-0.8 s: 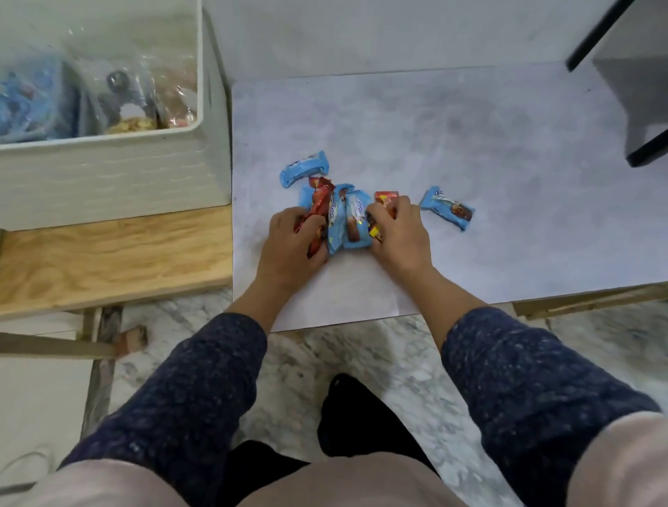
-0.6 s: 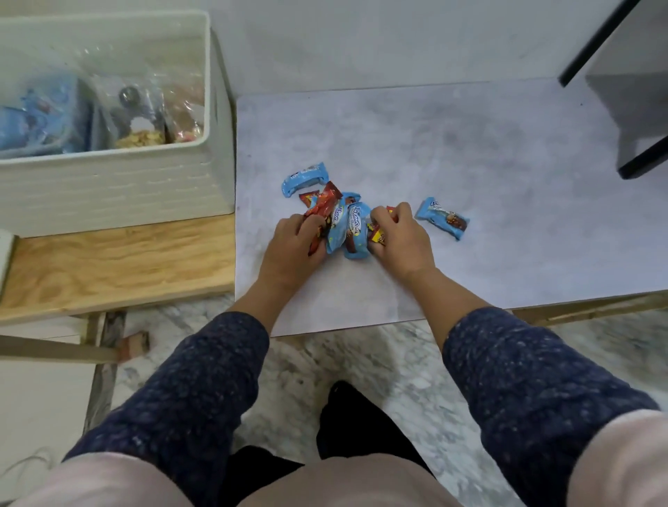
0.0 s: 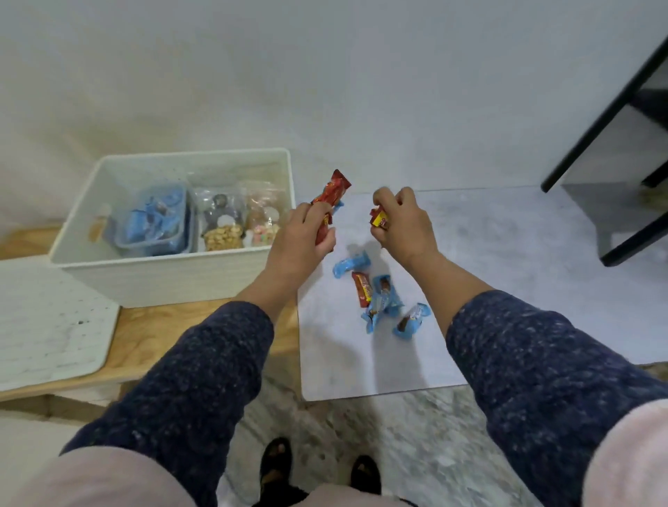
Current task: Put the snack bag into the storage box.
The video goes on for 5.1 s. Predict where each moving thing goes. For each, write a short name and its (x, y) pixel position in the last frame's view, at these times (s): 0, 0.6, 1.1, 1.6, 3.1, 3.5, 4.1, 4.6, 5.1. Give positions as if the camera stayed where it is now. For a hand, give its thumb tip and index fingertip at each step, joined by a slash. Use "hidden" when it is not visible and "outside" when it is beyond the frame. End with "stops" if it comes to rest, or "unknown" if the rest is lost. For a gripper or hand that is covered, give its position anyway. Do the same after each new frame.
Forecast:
bunch of red snack packets: (329, 201) (223, 240) (206, 245) stops
red and yellow snack packets: (379, 217) (262, 217) (269, 242) (269, 242) (269, 242) (269, 242) (269, 242) hidden hidden
bunch of blue snack packets: (354, 269) (354, 269) (354, 269) (354, 269) (349, 279) (355, 230) (209, 195) hidden hidden
bunch of blue snack packets: (462, 295) (462, 295) (462, 295) hidden (389, 292) (391, 248) (251, 192) (251, 234) (251, 234)
left hand: (329, 231)/(326, 213) (218, 232)/(217, 205) (275, 204)/(272, 175) (384, 266)/(368, 236) (357, 298)/(347, 289) (361, 248)/(353, 232) (227, 202)/(212, 194) (210, 212)/(182, 196) (118, 283)/(63, 282)
right hand: (380, 227)/(378, 204) (227, 215)/(233, 188) (295, 215)/(315, 175) (412, 285)/(440, 250) (386, 298)/(390, 289) (390, 257)/(392, 244) (234, 200)/(241, 183) (230, 217)/(240, 180) (195, 258)/(189, 208)

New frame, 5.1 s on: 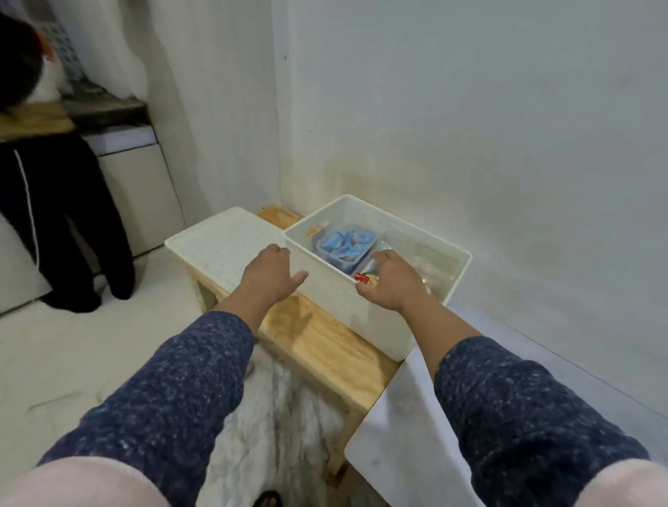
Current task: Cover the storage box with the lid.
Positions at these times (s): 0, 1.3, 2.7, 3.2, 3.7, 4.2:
white perforated box lid: (230, 246) (231, 242) (181, 198) (314, 239) (380, 257) (385, 252)
left hand: (307, 268)/(286, 249) (222, 282)/(215, 269) (157, 247)/(147, 215) (297, 278)/(286, 247) (377, 288)/(348, 263) (372, 279)/(344, 254)
right hand: (355, 284)/(374, 252) (234, 306)/(233, 288) (176, 283)/(188, 256) (319, 312)/(340, 278) (415, 326)/(413, 295) (409, 314)/(412, 286)

